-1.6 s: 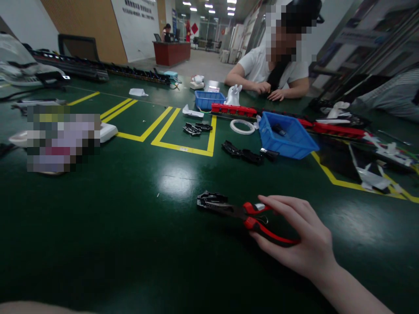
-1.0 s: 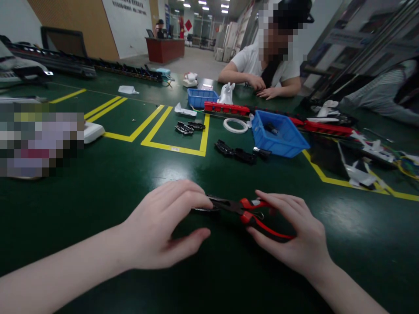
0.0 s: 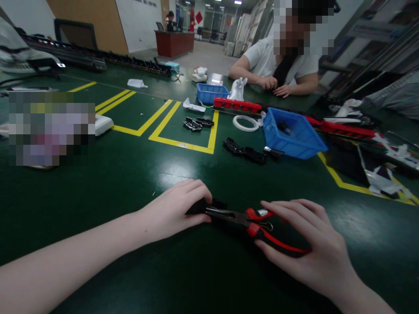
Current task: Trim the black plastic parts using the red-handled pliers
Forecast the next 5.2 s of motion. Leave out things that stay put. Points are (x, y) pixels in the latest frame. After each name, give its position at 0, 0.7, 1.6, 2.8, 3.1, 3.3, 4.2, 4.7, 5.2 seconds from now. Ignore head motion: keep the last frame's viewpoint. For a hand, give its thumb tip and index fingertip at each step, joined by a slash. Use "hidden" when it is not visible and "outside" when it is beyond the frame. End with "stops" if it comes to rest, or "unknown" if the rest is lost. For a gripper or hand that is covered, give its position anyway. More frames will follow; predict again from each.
red-handled needle-nose pliers: (251, 222) (254, 222) (251, 223) (254, 221) (253, 221) (253, 221) (260, 216) (255, 220) (256, 223)
left hand: (206, 216)/(210, 206) (207, 215)/(207, 212) (207, 216)/(206, 212) (207, 218)/(213, 201) (206, 215)/(217, 200) (205, 215)/(213, 205) (205, 214)/(210, 211) stops
right hand: (261, 232)/(263, 204) (262, 234)/(265, 208) (260, 234)/(262, 208) (265, 232)/(265, 209) (263, 232)/(264, 208) (262, 232)/(262, 208) (267, 226)/(270, 203) (265, 230)/(264, 206) (264, 235)/(265, 210)

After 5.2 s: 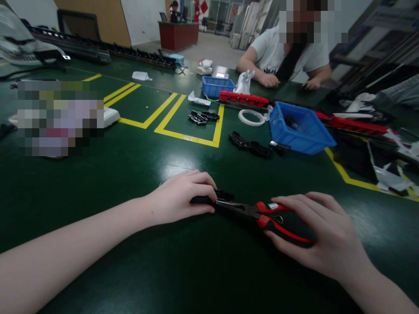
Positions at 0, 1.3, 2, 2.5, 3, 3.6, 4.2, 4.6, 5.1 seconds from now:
red-handled needle-nose pliers: (262, 215) (257, 213) (259, 212) (255, 212) (257, 212) (255, 210) (252, 206) (252, 209) (259, 212)
right hand: (269, 226)/(271, 202) (266, 225)/(269, 201) (267, 225)/(269, 200) (264, 224)/(266, 199) (266, 225)/(268, 199) (264, 222)/(262, 196) (263, 214)/(260, 188) (260, 218)/(261, 195) (263, 219)/(264, 193)

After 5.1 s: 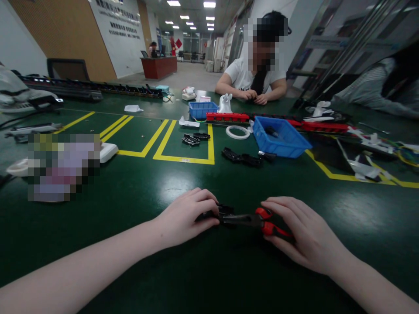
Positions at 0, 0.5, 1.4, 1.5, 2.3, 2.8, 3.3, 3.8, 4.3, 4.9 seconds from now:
right hand: (268, 228)/(263, 202) (265, 226)/(259, 204) (263, 233)/(257, 206) (261, 232)/(259, 210) (260, 227)/(259, 206) (260, 227)/(261, 206) (260, 231)/(260, 210) (261, 228)/(262, 208) (260, 230)/(260, 206) (260, 231)/(260, 211)

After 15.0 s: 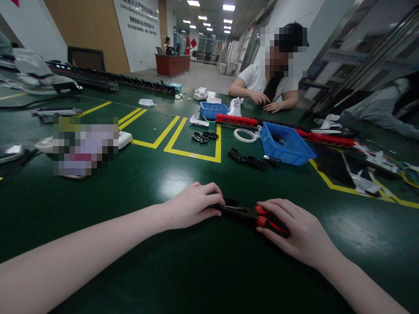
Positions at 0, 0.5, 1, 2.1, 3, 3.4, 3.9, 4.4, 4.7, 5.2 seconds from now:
left hand: (218, 213)/(223, 208) (218, 214)/(222, 208) (218, 215)/(222, 208) (218, 215)/(223, 209) (220, 218)/(223, 210) (220, 218)/(223, 211) (221, 219)/(222, 211) (219, 201)/(222, 212) (220, 214)/(224, 212) (219, 219)/(222, 212)

